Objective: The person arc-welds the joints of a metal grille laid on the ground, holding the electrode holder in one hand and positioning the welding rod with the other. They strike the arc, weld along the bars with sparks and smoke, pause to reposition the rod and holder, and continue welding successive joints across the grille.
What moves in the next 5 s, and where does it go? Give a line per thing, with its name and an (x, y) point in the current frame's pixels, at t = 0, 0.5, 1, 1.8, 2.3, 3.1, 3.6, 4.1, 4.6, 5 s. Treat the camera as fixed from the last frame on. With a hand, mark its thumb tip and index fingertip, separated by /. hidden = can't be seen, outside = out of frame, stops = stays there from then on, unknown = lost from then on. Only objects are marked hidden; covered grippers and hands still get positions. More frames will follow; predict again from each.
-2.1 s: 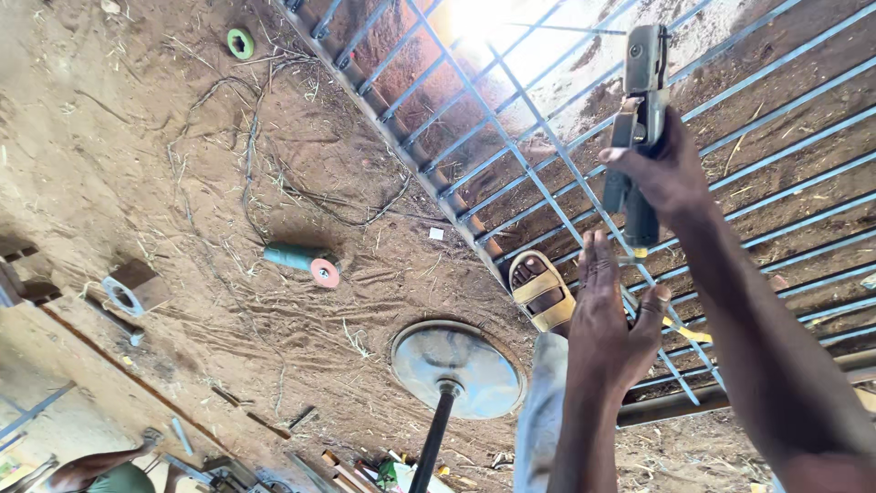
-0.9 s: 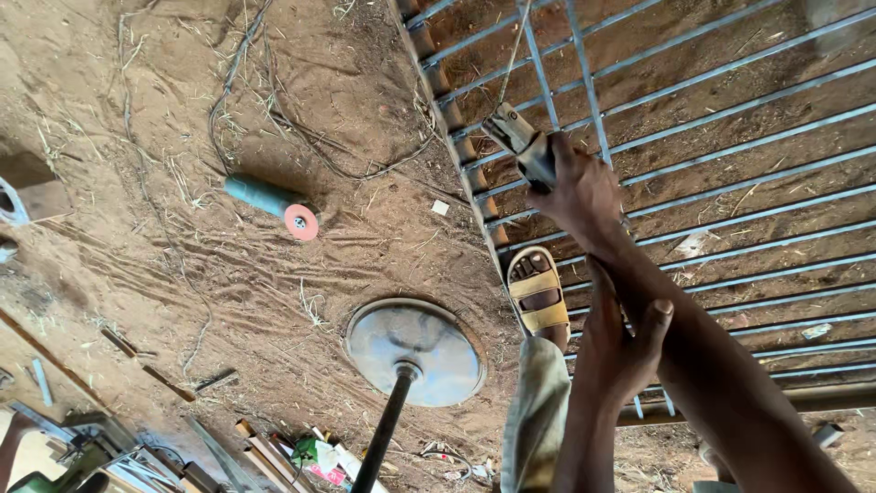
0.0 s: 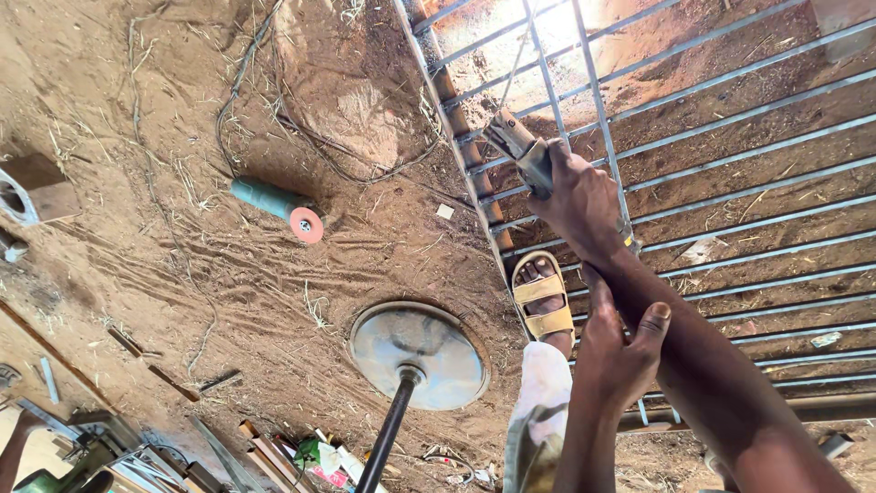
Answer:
electrode holder with welding rod: (531, 162) (532, 157) (532, 157) (514, 173) (511, 168) (510, 166) (510, 165) (511, 163) (523, 160) (640, 48)
left hand: (664, 302)/(599, 252) (662, 300)/(590, 254) (657, 300)/(591, 260) (652, 304)/(569, 260) (640, 302)/(563, 259) (634, 299)/(563, 255) (635, 300)/(579, 272) (634, 295)/(567, 251) (621, 283)/(564, 258) (651, 264)/(575, 219)
right hand: (531, 196)/(551, 153) (530, 195)/(550, 149) (530, 193)/(550, 145) (526, 199)/(538, 173) (518, 202)/(532, 163) (518, 197)/(530, 163) (515, 199)/(529, 155) (518, 198)/(527, 151) (505, 186)/(524, 138) (601, 70)/(656, 10)

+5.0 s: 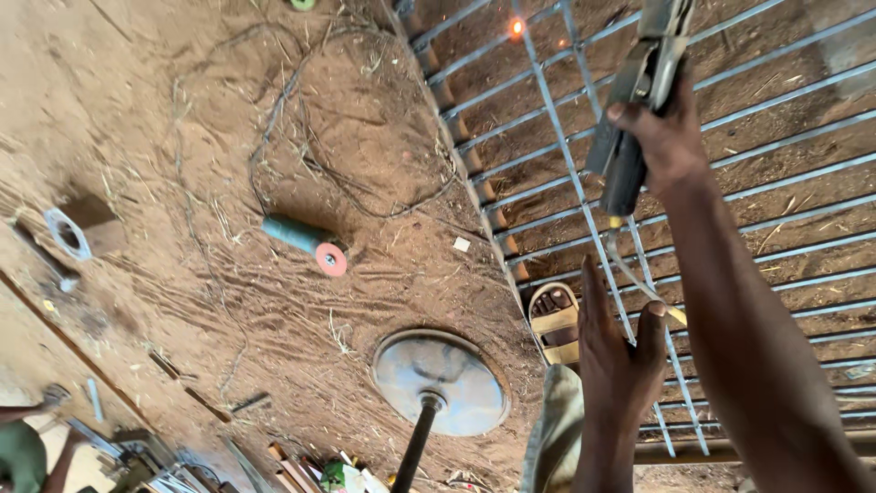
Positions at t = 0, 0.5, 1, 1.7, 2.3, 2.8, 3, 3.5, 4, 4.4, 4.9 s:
electrode holder with welding rod: (643, 96) (665, 105) (633, 104) (636, 99) (636, 98) (635, 97) (634, 96) (672, 94) (669, 92) (665, 89) (661, 88)
left hand: (661, 306)/(586, 260) (730, 300)/(648, 245) (736, 314)/(661, 257) (745, 314)/(657, 259) (736, 314)/(657, 255) (728, 320)/(651, 260) (726, 319)/(651, 260) (725, 321)/(655, 264) (725, 326)/(653, 261) (728, 323)/(654, 266) (731, 323)/(656, 266)
right hand: (606, 118)/(658, 59) (633, 117)/(643, 106) (607, 118)/(623, 91) (606, 110)/(622, 86) (607, 109)/(621, 86) (611, 108)/(622, 87) (608, 108)/(622, 83) (644, 106)/(655, 84) (644, 101)/(657, 77) (640, 101)/(654, 72) (632, 100)/(649, 74)

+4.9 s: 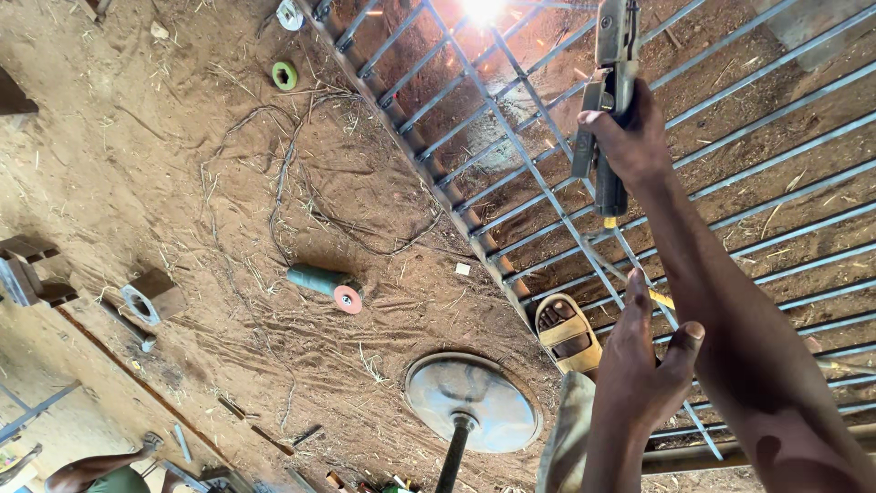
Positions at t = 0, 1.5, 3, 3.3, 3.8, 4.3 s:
electrode holder with welding rod: (612, 99) (510, 116) (505, 108) (501, 110) (498, 109) (497, 131)
left hand: (699, 325)/(628, 274) (628, 341)/(584, 289) (620, 335)/(583, 286) stops
right hand: (584, 116)/(600, 87) (516, 149)/(521, 103) (515, 145)/(516, 97) (509, 144)/(510, 99) (501, 143)/(505, 95) (508, 159)/(507, 114)

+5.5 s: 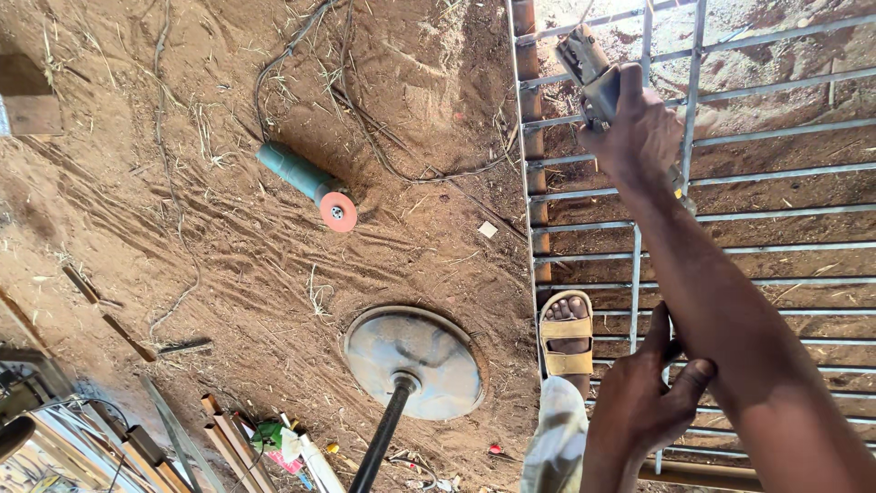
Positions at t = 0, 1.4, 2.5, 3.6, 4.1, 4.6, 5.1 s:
electrode holder with welding rod: (601, 89) (602, 82) (686, 370) outside outside outside outside
black smartphone: hidden hidden (665, 418) hidden hidden hidden outside
left hand: (706, 369)/(662, 296) (708, 365)/(659, 294) (698, 428)/(652, 376) outside outside outside outside
right hand: (588, 128)/(622, 84) (583, 120)/(621, 72) (665, 414)/(694, 368) outside outside outside outside

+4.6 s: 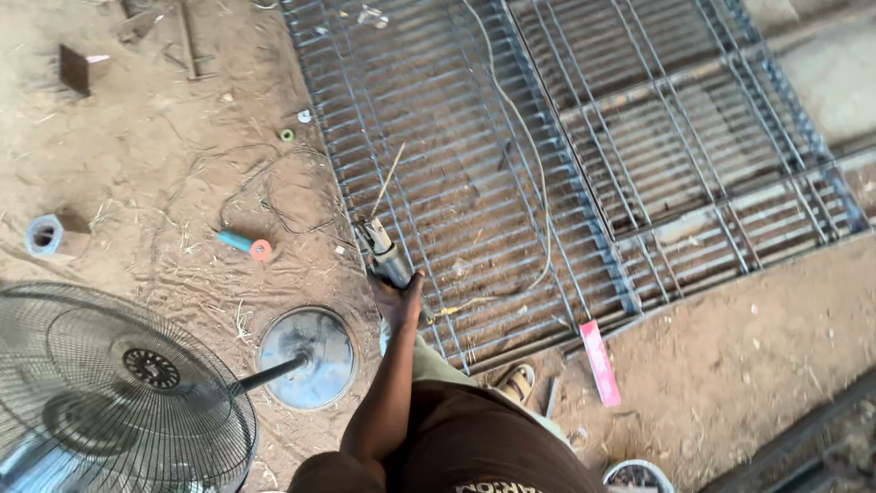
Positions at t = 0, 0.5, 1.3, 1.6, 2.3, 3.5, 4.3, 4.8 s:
electrode holder with welding rod: (390, 263) (350, 279) (353, 253) (356, 263) (358, 296) (320, 68) (398, 149) (395, 155)
black smartphone: hidden (609, 481) (605, 441) (603, 443) (612, 481) (468, 162) (365, 153) (375, 165)
left hand: (422, 264)/(376, 262) (386, 283)/(336, 280) (386, 265)/(343, 251) (393, 274)/(343, 264) (391, 297)/(349, 294) (336, 80)/(287, 59) (368, 155)/(372, 144) (377, 167)/(376, 159)
right hand: (562, 439)/(562, 427) outside (584, 459)/(640, 454) (581, 468)/(623, 464) (591, 487)/(585, 461) (457, 175)/(455, 164) (378, 155)/(399, 151) (380, 158)/(399, 155)

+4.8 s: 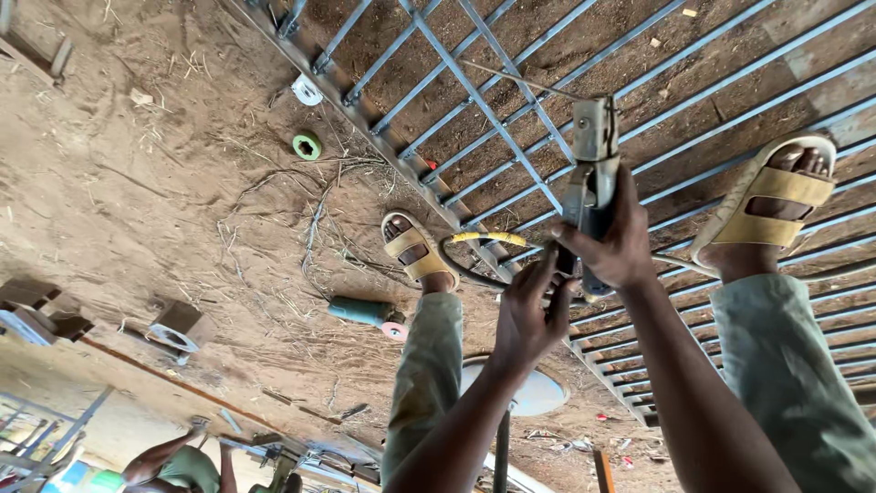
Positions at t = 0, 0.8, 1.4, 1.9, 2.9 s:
electrode holder with welding rod: (593, 189) (578, 169) (579, 166) stops
right hand: (560, 224)/(596, 171) (547, 206)/(579, 148) (547, 206)/(578, 148) (547, 205)/(576, 147) (550, 202)/(583, 139)

